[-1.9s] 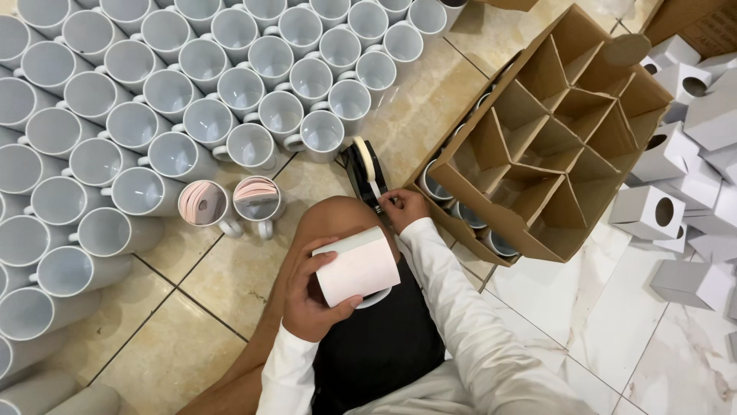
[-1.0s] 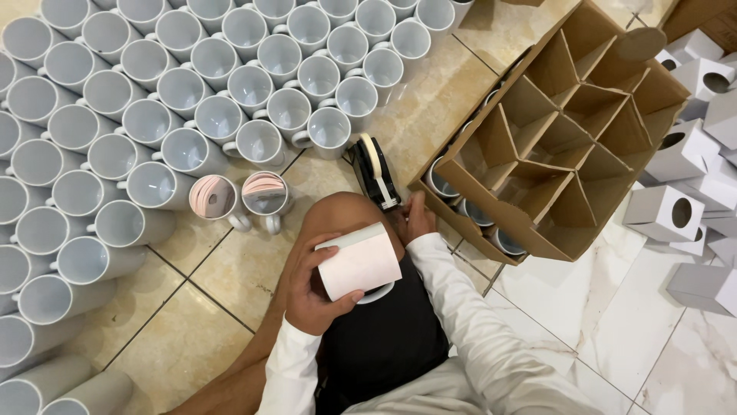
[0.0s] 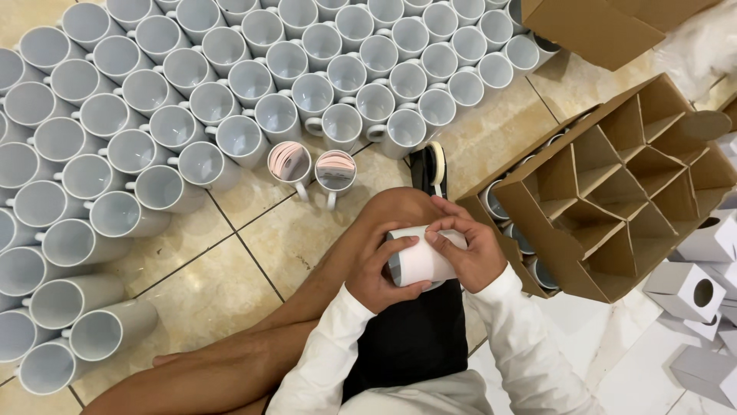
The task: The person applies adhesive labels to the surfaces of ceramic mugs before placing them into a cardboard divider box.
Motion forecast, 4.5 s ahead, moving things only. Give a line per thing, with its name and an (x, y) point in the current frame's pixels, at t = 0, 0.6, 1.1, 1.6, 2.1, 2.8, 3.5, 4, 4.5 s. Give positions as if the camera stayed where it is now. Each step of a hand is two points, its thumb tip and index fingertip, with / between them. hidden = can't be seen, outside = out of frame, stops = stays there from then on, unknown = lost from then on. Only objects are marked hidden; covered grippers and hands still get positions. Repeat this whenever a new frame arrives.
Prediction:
right hand: (427, 236)/(427, 233) (422, 237)/(440, 213) (460, 218)/(462, 213) (435, 209)/(438, 206) (442, 217)/(447, 213) (456, 232)/(478, 236) (434, 281)/(472, 283) (429, 277)/(461, 277) (428, 278)/(458, 263)

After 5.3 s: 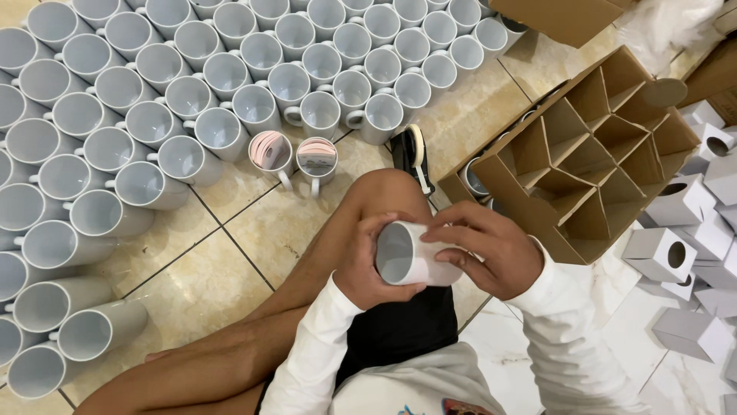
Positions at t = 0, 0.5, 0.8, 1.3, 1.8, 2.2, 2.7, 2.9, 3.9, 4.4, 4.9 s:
white ceramic mug with pink label: (416, 254) (408, 290) (412, 285) (512, 225) (596, 157) (579, 150) (591, 141) (574, 151) (526, 157) (510, 173) (512, 171)
cardboard divider box: (587, 158) (587, 158) (587, 158) (587, 158) (587, 158) (587, 158) (588, 155) (572, 161) (573, 175) (568, 179) (550, 184)
left hand: (428, 289)/(393, 218) (405, 327)/(418, 263) (411, 322)/(425, 261) (517, 261)/(539, 220) (543, 223)/(537, 220) (558, 204)/(577, 204) (566, 197)/(567, 204) (556, 213)/(551, 229) (518, 221)/(520, 232) (510, 229)/(503, 237) (511, 215)/(525, 203)
right hand: (437, 254)/(424, 239) (425, 296)/(428, 300) (435, 294)/(432, 299) (531, 251)/(524, 250) (598, 179)/(600, 172) (586, 169)/(587, 159) (594, 158)/(594, 150) (579, 169)/(577, 161) (518, 173)/(520, 166) (498, 187)/(489, 180) (551, 179)/(548, 170)

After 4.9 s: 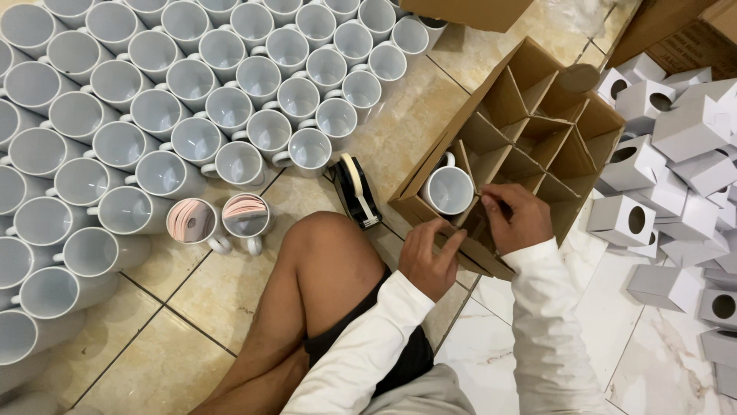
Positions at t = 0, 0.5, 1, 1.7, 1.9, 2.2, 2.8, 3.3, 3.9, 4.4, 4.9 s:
white ceramic mug: (63, 292) (63, 292) (63, 292) (110, 305) (144, 324) (184, 310) (183, 324) (171, 311) (171, 303) (162, 307) (151, 314)
left hand: (452, 244)/(462, 231) (265, 283)/(258, 276) (114, 328)/(87, 311) (119, 315)/(111, 316) (123, 337)/(126, 334) (189, 363)/(172, 331) (167, 338)/(165, 330) (149, 314)/(161, 312) (164, 316)/(164, 306) (162, 312)/(161, 307) (151, 322)/(152, 324)
right hand: (486, 197)/(481, 188) (253, 283)/(240, 269) (157, 343)/(151, 336) (155, 341)/(126, 309) (156, 359)/(132, 304) (201, 254)/(198, 297) (192, 328)/(192, 255) (155, 304)/(169, 256) (157, 290)/(168, 259) (203, 221)/(194, 214) (206, 205)/(205, 204)

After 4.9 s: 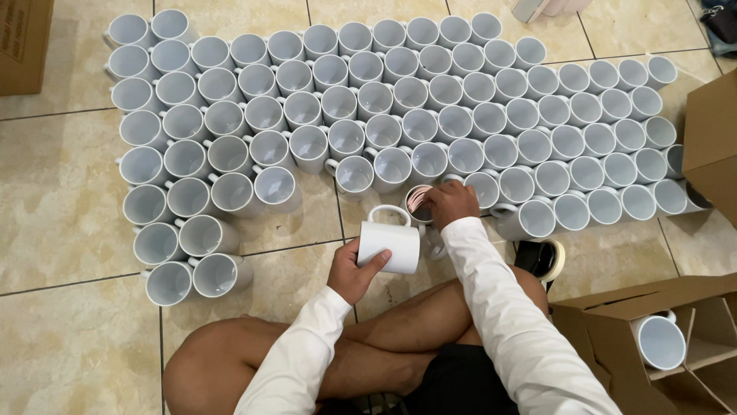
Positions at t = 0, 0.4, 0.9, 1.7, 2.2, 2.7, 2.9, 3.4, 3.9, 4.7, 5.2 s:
white ceramic mug: (389, 247) (386, 239) (382, 240) (403, 251) (400, 257) (404, 259) (405, 259) (406, 263) (410, 266) (550, 312) (558, 321)
pale pink paper label: hidden (436, 212) (381, 238) (408, 255) (404, 260) (407, 264) (407, 264) (409, 267) (412, 271) (537, 316) (545, 323)
left hand: (390, 252)/(384, 254) (390, 250)/(383, 253) (378, 253)/(383, 241) (393, 273)/(361, 249) (393, 287)/(379, 238) (393, 288)/(382, 244) (394, 290)/(384, 247) (398, 298)/(385, 248) (402, 300)/(390, 252) (527, 340)/(515, 287) (540, 345)/(531, 295)
right hand: (429, 201)/(430, 200) (436, 195)/(437, 194) (364, 282)/(372, 244) (411, 277)/(429, 243) (408, 289)/(428, 246) (408, 294)/(431, 251) (409, 295)/(432, 252) (410, 297)/(433, 254) (415, 298)/(437, 256) (579, 312)/(587, 304) (537, 304)/(536, 303)

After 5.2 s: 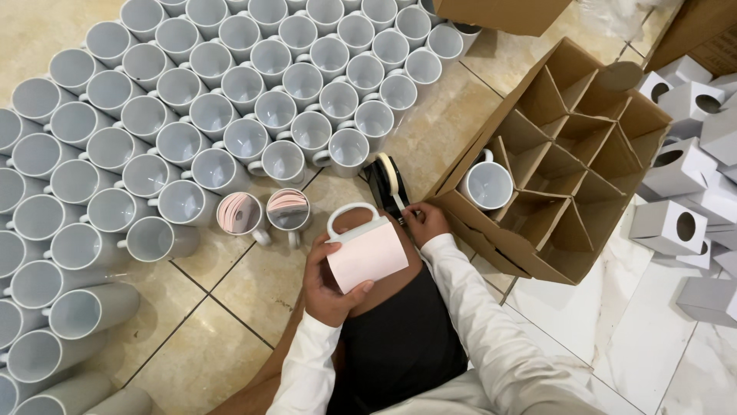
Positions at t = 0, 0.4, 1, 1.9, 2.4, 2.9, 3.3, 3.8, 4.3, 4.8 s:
white ceramic mug: (366, 255) (366, 255) (367, 261) (359, 277) (365, 276) (350, 273) (356, 271) stops
pale pink paper label: (367, 259) (367, 260) (370, 265) (365, 288) (372, 285) (353, 277) (359, 275) stops
left hand: (376, 280)/(340, 245) (369, 285)/(336, 250) (374, 291)/(340, 258) (368, 308)/(347, 280) (371, 306)/(357, 281) (356, 301)/(325, 271) (365, 300)/(332, 268) (364, 301)/(331, 270) (361, 299)/(326, 267) (362, 295)/(325, 264)
right hand: (405, 214)/(406, 212) (412, 218)/(412, 216) (417, 232)/(425, 222) (372, 265)/(372, 262) (369, 256)/(384, 234) (413, 213)/(414, 198) (405, 209)/(408, 206) (413, 222)/(419, 215) (423, 222)/(421, 232) (381, 294)/(416, 291)

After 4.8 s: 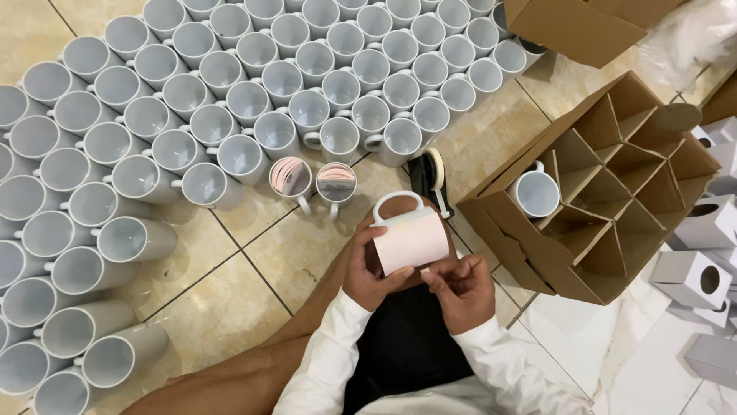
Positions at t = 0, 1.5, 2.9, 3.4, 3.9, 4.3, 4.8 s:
white ceramic mug: (409, 241) (415, 244) (391, 247) (391, 241) (392, 239) (393, 241) (411, 237)
pale pink paper label: hidden hidden hidden hidden (336, 182) (340, 178) (410, 223)
left hand: (411, 269)/(382, 233) (425, 275)/(406, 280) (370, 240)/(375, 231) (371, 232)/(371, 238) (373, 229)/(375, 234) (373, 233)/(375, 233) (396, 252)/(398, 235)
right hand: (426, 273)/(461, 276) (432, 264)/(437, 265) (353, 189)/(349, 178) (349, 185)/(352, 178) (349, 173)/(350, 171) (345, 172)/(346, 162) (394, 294)/(400, 254)

